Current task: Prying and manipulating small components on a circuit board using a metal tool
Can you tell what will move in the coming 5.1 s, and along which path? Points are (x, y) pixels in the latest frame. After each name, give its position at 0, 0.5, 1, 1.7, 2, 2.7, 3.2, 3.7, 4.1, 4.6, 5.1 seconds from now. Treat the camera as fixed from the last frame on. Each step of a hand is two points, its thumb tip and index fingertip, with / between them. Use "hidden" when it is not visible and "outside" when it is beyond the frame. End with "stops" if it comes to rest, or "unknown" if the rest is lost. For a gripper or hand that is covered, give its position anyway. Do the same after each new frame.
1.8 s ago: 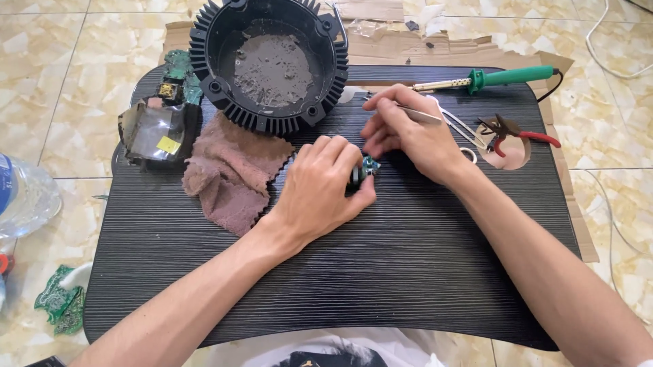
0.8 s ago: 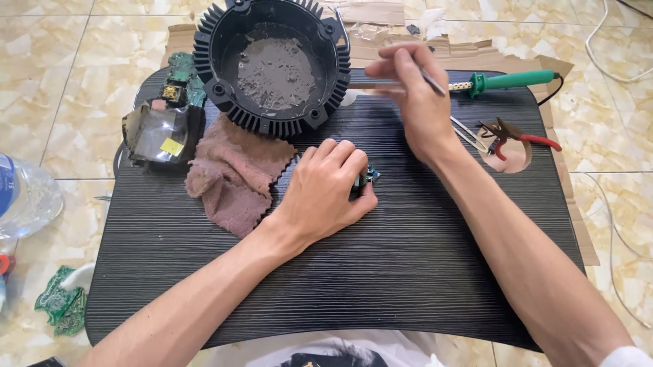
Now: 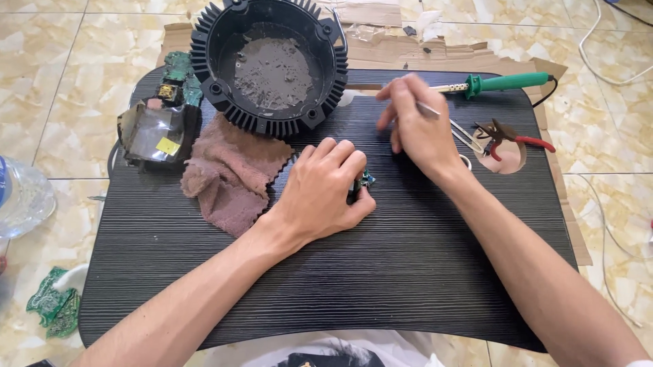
metal tweezers: (422, 107) (424, 98) (390, 121) (417, 129) (375, 139) (395, 120) (367, 132) (365, 136) (388, 131) (373, 135) (364, 134)
small green circuit board: (362, 181) (365, 181) (368, 197) (371, 202) (376, 213) stops
left hand: (361, 188)/(355, 178) (366, 186)/(359, 171) (370, 206)/(370, 182) (371, 206)/(368, 195) (366, 217)/(376, 203) stops
right hand: (396, 83)/(379, 94) (398, 75)/(383, 91) (368, 112)/(358, 110) (381, 119)/(375, 100) (346, 150)/(346, 136) (366, 118)/(365, 116) (346, 136)/(345, 128) (347, 139)/(340, 129) (362, 132)/(357, 127) (350, 137)/(345, 134) (345, 135)/(337, 127)

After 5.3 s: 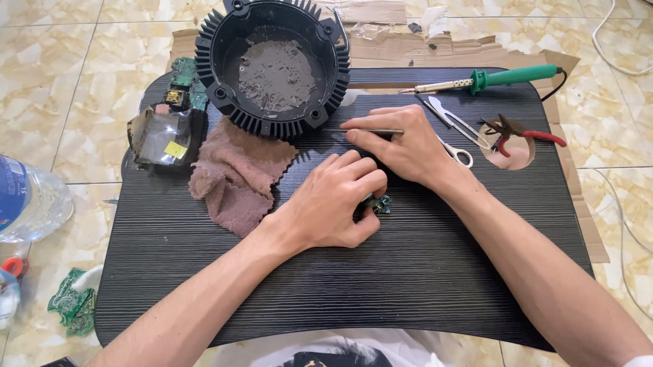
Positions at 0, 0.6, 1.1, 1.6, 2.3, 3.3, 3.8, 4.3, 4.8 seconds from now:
metal tweezers: (371, 131) (360, 129) (395, 125) (402, 107) (401, 113) (458, 102) (442, 104) (429, 110) (426, 110)
small green circuit board: (377, 204) (376, 203) (377, 202) (365, 176) (360, 171) (433, 96) (417, 104) (403, 110) (402, 113)
pinkish-brown cloth: (241, 174) (241, 174) (241, 174) (241, 174) (241, 174) (378, 110) (340, 161) (218, 189) (218, 189)
left hand: (369, 212)/(374, 196) (369, 210)/(374, 193) (369, 208)/(375, 193) (358, 183)/(361, 171) (355, 177)/(363, 160) (385, 151)/(400, 118) (326, 188)/(350, 177) (353, 200)/(359, 170) (391, 212)/(384, 164)
right hand: (351, 133)/(343, 128) (347, 135)/(336, 124) (375, 129)/(366, 117) (388, 108)/(379, 93) (394, 117)/(381, 100) (429, 100)/(436, 79) (414, 109)/(419, 90) (401, 121)/(406, 98) (399, 123)/(404, 102)

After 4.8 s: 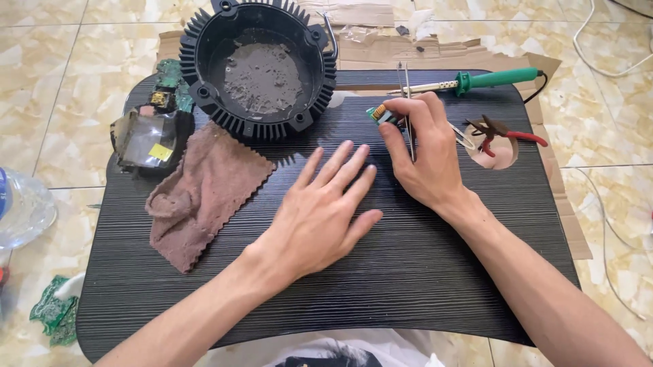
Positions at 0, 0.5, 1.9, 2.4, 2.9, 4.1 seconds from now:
metal tweezers: (408, 112) (373, 128) (393, 135) (390, 127) (390, 125) (381, 114)
small green circuit board: (385, 115) (342, 144) (342, 143) (335, 143) (343, 145) (345, 139)
left hand: (377, 214)/(369, 166) (352, 148)/(344, 121) (336, 155)/(337, 142) (338, 155)/(330, 141) (331, 147)/(340, 131) (329, 145)/(349, 132)
right hand: (383, 125)/(387, 104) (349, 159)/(348, 127) (366, 137)/(366, 129) (366, 129)/(365, 124) (363, 136)/(365, 132) (355, 123)/(369, 126)

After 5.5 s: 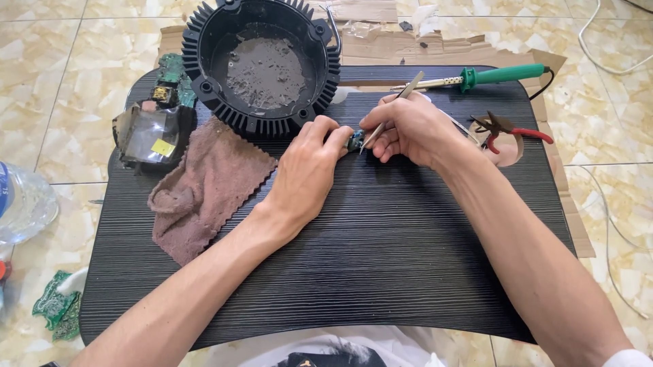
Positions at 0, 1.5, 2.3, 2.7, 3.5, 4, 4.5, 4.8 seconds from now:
metal tweezers: (392, 112) (411, 123) (405, 115) (409, 119) (415, 114) (423, 112) (414, 116) (417, 113)
left hand: (348, 144)/(352, 129) (351, 147)/(348, 125) (350, 146)/(360, 114) (352, 145)/(352, 112) (348, 147)/(347, 138) (349, 145)/(345, 132) (360, 154)/(352, 141) (345, 140)/(345, 127)
right hand: (364, 122)/(377, 126) (377, 119)/(388, 122) (372, 118)/(382, 121) (377, 118)/(387, 120) (386, 110)/(397, 114) (394, 105)/(404, 107) (382, 109)/(393, 112) (386, 106)/(396, 108)

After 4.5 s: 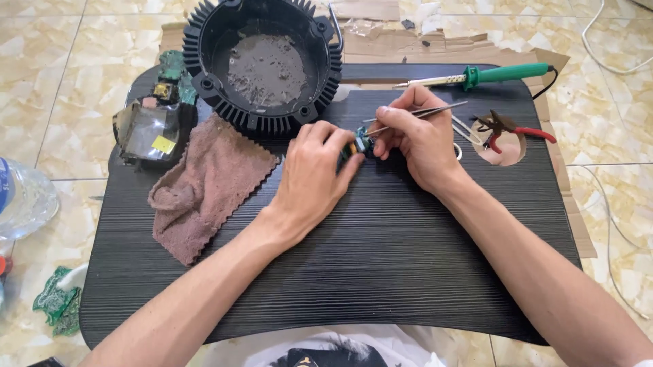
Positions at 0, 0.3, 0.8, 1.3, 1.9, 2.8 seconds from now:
metal tweezers: (414, 115) (417, 112) (411, 120) (412, 119) (400, 126) (406, 136)
left hand: (360, 154)/(352, 141) (345, 139)/(344, 127) (349, 145)/(350, 121) (347, 146)/(350, 123) (347, 147)/(351, 126) (355, 146)/(351, 129)
right hand: (382, 108)/(393, 111) (387, 105)/(396, 107) (379, 113)/(389, 116) (380, 115)/(389, 118) (372, 123)/(386, 124) (367, 127)/(379, 128)

